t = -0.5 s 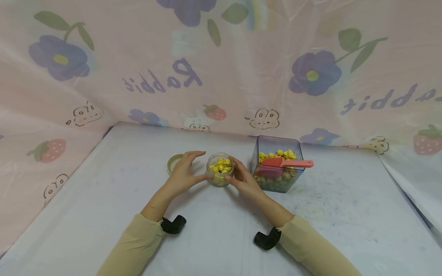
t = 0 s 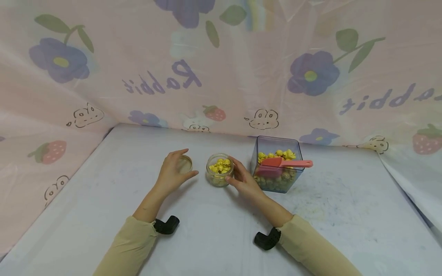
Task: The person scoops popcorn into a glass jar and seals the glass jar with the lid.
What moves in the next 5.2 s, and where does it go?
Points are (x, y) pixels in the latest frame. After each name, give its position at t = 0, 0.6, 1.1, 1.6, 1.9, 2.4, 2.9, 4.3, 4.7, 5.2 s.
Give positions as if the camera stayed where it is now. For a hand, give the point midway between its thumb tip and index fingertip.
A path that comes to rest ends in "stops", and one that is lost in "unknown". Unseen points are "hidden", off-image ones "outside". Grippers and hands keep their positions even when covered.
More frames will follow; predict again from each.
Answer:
beige round jar lid: (182, 165) (181, 166) (180, 166) (179, 166) (180, 165) (187, 163) (192, 162) (196, 156) (199, 155) (206, 154)
left hand: (193, 161) (184, 161) (178, 165) (178, 168) (179, 167) (186, 165) (191, 164) (198, 158) (201, 156) (206, 157)

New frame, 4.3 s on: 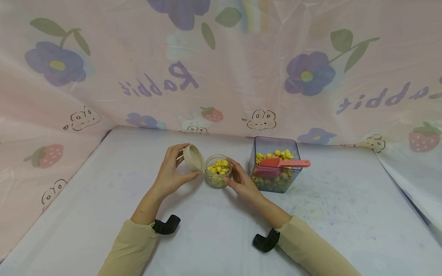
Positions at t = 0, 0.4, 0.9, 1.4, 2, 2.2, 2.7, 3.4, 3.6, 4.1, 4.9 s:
beige round jar lid: (194, 158) (196, 156) (203, 155) (210, 157) (216, 162) stops
left hand: (196, 160) (199, 158) (204, 158) (210, 160) (215, 163) (216, 163) (217, 165) (217, 165) (217, 165) (216, 165) (217, 171)

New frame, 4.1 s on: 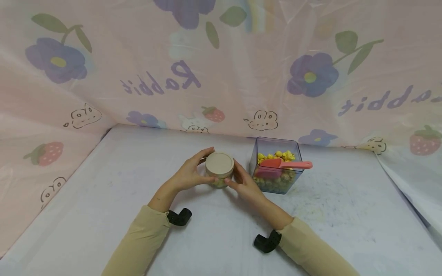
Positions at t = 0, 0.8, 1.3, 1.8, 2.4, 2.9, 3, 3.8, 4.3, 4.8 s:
right hand: (231, 169) (224, 161) (224, 163) (224, 163) (224, 162) (223, 164) (224, 165) stops

